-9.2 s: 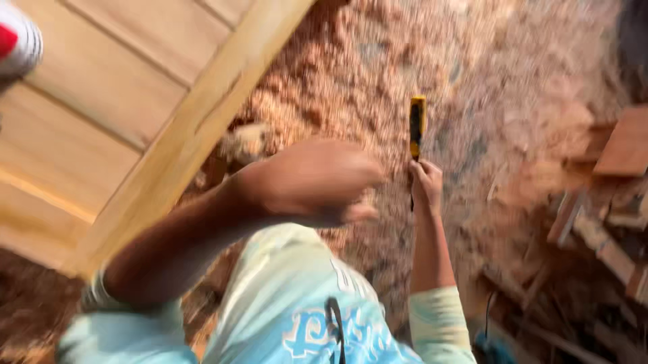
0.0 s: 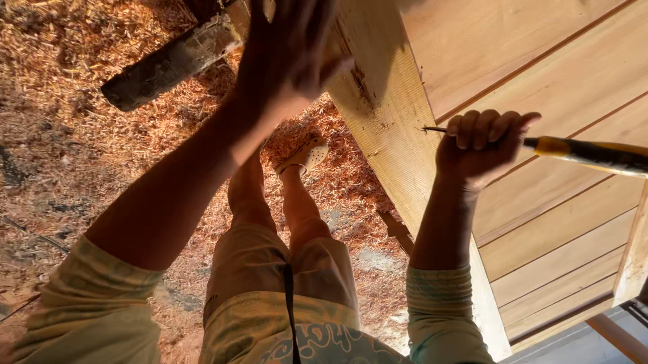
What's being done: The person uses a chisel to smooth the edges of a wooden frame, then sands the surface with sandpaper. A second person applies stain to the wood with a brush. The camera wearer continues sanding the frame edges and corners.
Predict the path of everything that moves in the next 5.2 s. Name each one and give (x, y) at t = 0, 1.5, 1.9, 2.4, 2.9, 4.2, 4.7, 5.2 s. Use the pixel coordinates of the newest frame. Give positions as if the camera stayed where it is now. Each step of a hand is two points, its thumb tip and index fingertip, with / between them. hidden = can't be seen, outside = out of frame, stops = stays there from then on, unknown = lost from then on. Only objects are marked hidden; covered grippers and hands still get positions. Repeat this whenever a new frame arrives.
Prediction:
chisel with yellow and black handle: (547, 147) (532, 64) (535, 81) (535, 79) (542, 111) (472, 307) outside (494, 359)
right hand: (537, 121)/(498, 135) (536, 44)/(480, 62) (534, 65)/(480, 80) (532, 65)/(481, 77) (546, 96)/(494, 104) (473, 297)/(461, 290) (480, 357)/(476, 348) (496, 356)/(491, 344)

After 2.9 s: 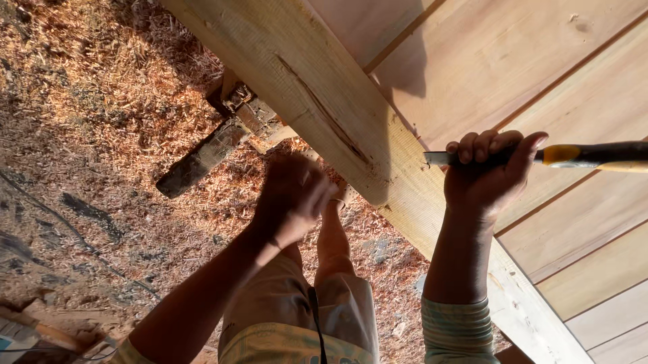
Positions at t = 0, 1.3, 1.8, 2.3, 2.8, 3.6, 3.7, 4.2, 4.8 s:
chisel with yellow and black handle: (549, 156) (537, 359) outside outside (604, 363) (597, 331) (598, 340) (587, 351) outside
left hand: (329, 188)/(324, 185) (445, 309)/(442, 305) (479, 360)/(507, 345) outside/(502, 361) (498, 305)/(525, 293) (517, 294)/(538, 287) (519, 295)/(542, 288) (523, 300)/(543, 290) (514, 320)/(531, 306)
right hand: (550, 139)/(496, 153) (536, 347)/(518, 340) outside outside (600, 359)/(573, 348) (596, 330)/(567, 326) (597, 335)/(567, 328) (589, 346)/(557, 336) outside

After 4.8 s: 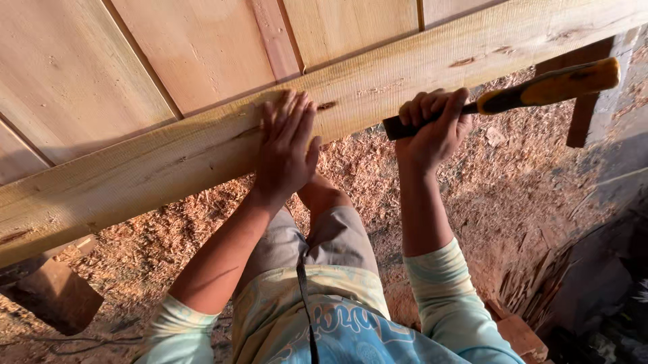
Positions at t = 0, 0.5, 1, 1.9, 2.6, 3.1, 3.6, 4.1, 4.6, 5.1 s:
chisel with yellow and black handle: (486, 104) (476, 56) (293, 64) (267, 96) (393, 34) outside outside outside outside outside
left hand: (309, 137)/(304, 107) (324, 111)/(315, 111) (298, 176)/(297, 179) (317, 140)/(311, 149) (329, 130)/(316, 124) (436, 93)/(422, 68) (482, 113)/(474, 72) (470, 107)/(474, 62) (484, 99)/(481, 70) (520, 98)/(497, 77)
right hand: (466, 96)/(437, 114) (438, 54)/(425, 83) (292, 84)/(312, 94) (271, 119)/(297, 112) (376, 68)/(387, 82) outside outside outside outside outside

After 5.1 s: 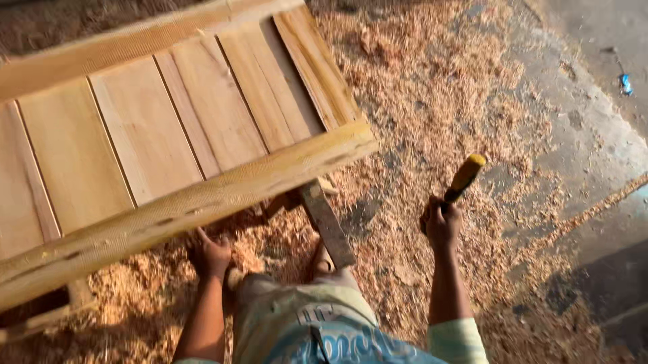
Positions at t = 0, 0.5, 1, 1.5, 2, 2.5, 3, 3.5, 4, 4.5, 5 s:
chisel with yellow and black handle: (452, 195) (484, 189) (394, 112) (313, 117) (325, 120) (331, 115) (337, 118) (346, 111) (363, 110) (407, 16) outside
left hand: (228, 237)/(198, 226) (320, 276)/(307, 269) (324, 230)/(316, 229) (362, 164)/(345, 171) (364, 162)/(356, 161) (370, 161)/(365, 158) (376, 168)/(371, 165) (384, 188)/(377, 185) (368, 192)/(358, 193) (366, 142)/(343, 151) (404, 121)/(377, 119)
right hand: (432, 197)/(430, 213) (466, 188)/(462, 206) (381, 113)/(387, 127) (308, 129)/(320, 135) (321, 130)/(332, 137) (327, 120)/(338, 133) (334, 128)/(345, 137) (338, 121)/(350, 131) (347, 124)/(358, 133) (392, 24)/(396, 40) outside/(456, 3)

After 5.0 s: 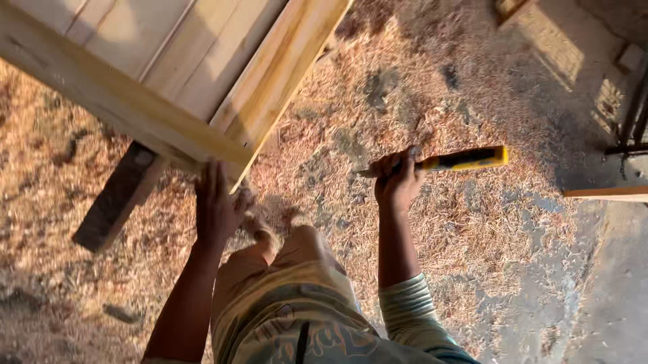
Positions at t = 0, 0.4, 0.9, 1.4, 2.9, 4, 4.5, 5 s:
chisel with yellow and black handle: (429, 164) (483, 164) (493, 144) (268, 122) outside outside outside outside
left hand: (253, 200)/(225, 168) (272, 224)/(251, 190) (247, 225)/(219, 201) (165, 247)/(137, 235) outside outside outside outside
right hand: (412, 148)/(402, 162) (469, 148)/(450, 164) (467, 128)/(458, 152) (262, 128)/(281, 137) outside outside outside outside

